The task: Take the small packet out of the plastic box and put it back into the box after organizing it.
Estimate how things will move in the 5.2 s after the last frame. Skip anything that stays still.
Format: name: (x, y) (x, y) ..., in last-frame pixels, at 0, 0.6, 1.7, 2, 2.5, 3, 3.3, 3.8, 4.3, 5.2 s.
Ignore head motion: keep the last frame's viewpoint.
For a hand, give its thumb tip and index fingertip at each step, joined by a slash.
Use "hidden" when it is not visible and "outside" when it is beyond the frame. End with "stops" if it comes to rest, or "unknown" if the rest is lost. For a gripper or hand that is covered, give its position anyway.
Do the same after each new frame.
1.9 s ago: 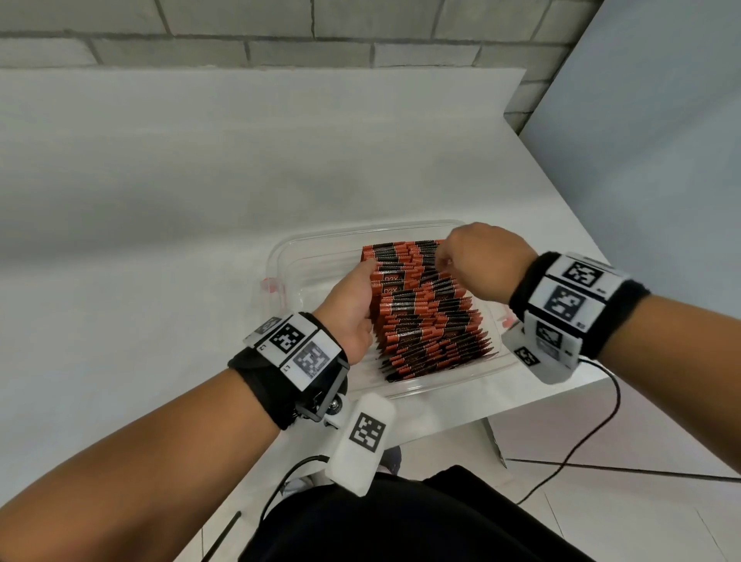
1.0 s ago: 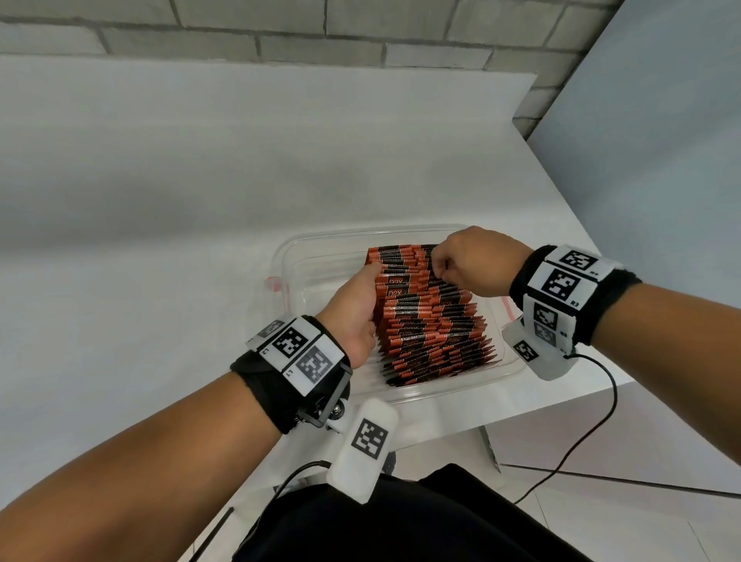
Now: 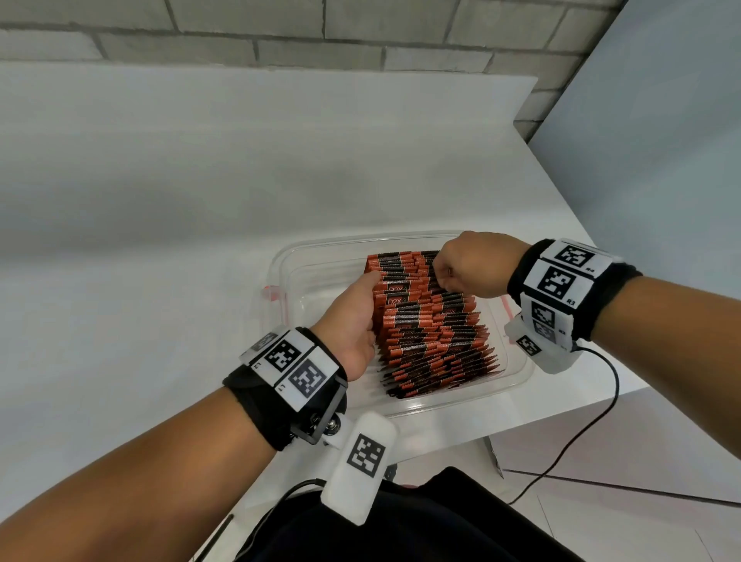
left hand: (386, 271)/(412, 294) (384, 272)/(407, 296) (385, 269)/(409, 294) (386, 269)/(410, 295) (387, 270)/(408, 299) (407, 292)/(423, 328) (407, 291)/(426, 326) (394, 270)/(419, 302) (388, 264)/(416, 295) (378, 233)/(389, 267)
right hand: (445, 277)/(449, 287) (456, 263)/(458, 277) (456, 270)/(455, 281) (466, 262)/(467, 279) (461, 292)/(460, 304) (461, 298)/(449, 305) (460, 285)/(447, 307) (462, 270)/(448, 296) (459, 253)/(465, 272) (452, 228)/(439, 260)

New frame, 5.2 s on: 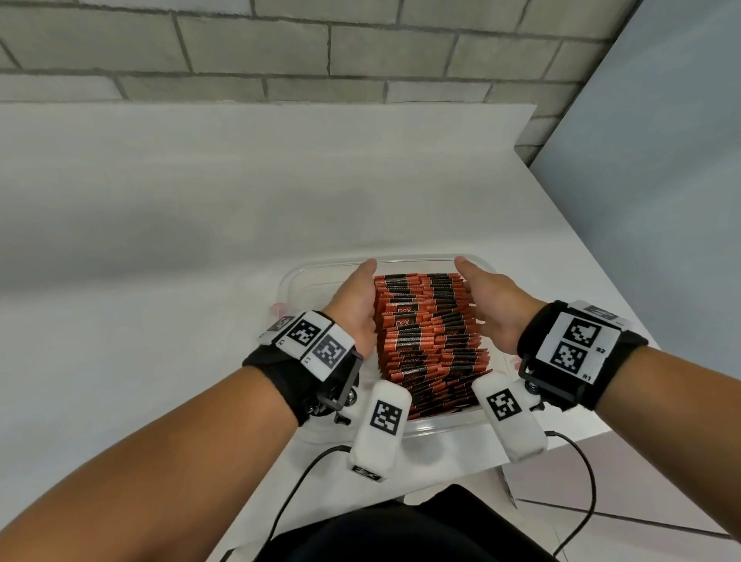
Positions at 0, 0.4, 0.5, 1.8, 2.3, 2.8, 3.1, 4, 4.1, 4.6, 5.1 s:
bunch of orange and black packets: (428, 341) (432, 343) (432, 344) (436, 352) (437, 352) (437, 351) (436, 351) (412, 291) (408, 281) (365, 183) (356, 150)
clear plastic box with pink latches: (396, 343) (396, 343) (396, 343) (396, 343) (396, 343) (396, 343) (396, 343) (382, 293) (378, 283) (339, 190) (333, 161)
left hand: (380, 261)/(392, 293) (407, 308)/(423, 352) (422, 316)/(438, 360) (428, 330)/(449, 365) (418, 319)/(433, 358) (406, 301)/(431, 337) (380, 298)/(380, 336) (273, 319)/(258, 315) (275, 318)/(259, 312) (261, 212)/(249, 209) (260, 171)/(249, 168)
right hand: (454, 255)/(442, 286) (459, 283)/(462, 314) (458, 292)/(462, 304) (450, 325)/(442, 355) (458, 314)/(447, 341) (462, 292)/(465, 305) (472, 290)/(465, 321) (495, 327)/(500, 316) (486, 312)/(491, 303) (432, 209)/(437, 200) (413, 177)/(419, 165)

